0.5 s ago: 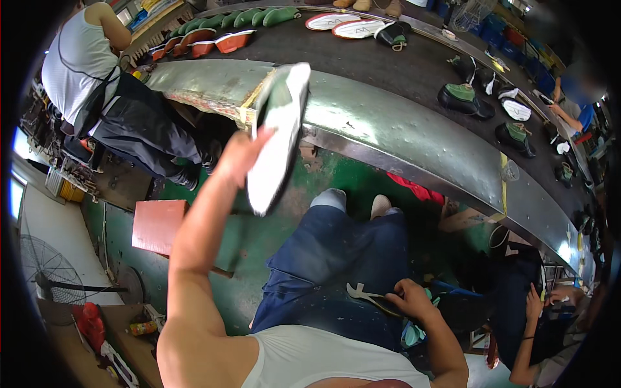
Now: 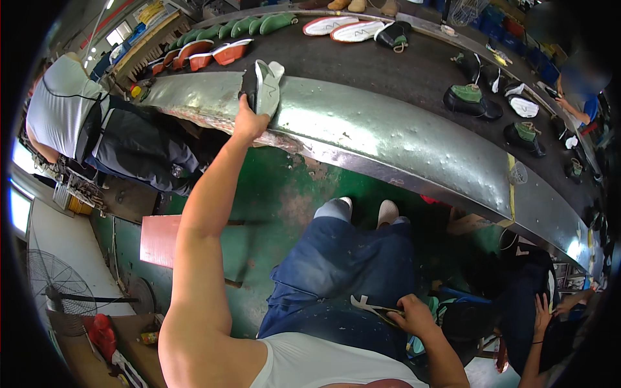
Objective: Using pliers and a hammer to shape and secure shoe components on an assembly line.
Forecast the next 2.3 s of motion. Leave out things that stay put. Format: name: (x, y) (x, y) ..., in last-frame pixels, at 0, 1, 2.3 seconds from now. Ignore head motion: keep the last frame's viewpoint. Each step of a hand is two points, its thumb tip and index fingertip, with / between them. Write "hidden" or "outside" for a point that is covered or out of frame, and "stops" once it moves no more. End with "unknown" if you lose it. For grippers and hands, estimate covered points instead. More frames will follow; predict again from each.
black shoe with pale insole bottom: (262, 90) (232, 92) (232, 92)
metal lasting pliers: (376, 308) (423, 125) (450, 136)
black shoe on green last with rope loop: (393, 35) (393, 35) (375, 164)
left hand: (265, 115)/(239, 102) (356, 49)/(348, 56) (316, 114)/(329, 115)
right hand: (389, 313)/(400, 305) (436, 140)/(440, 123) (463, 156)/(444, 151)

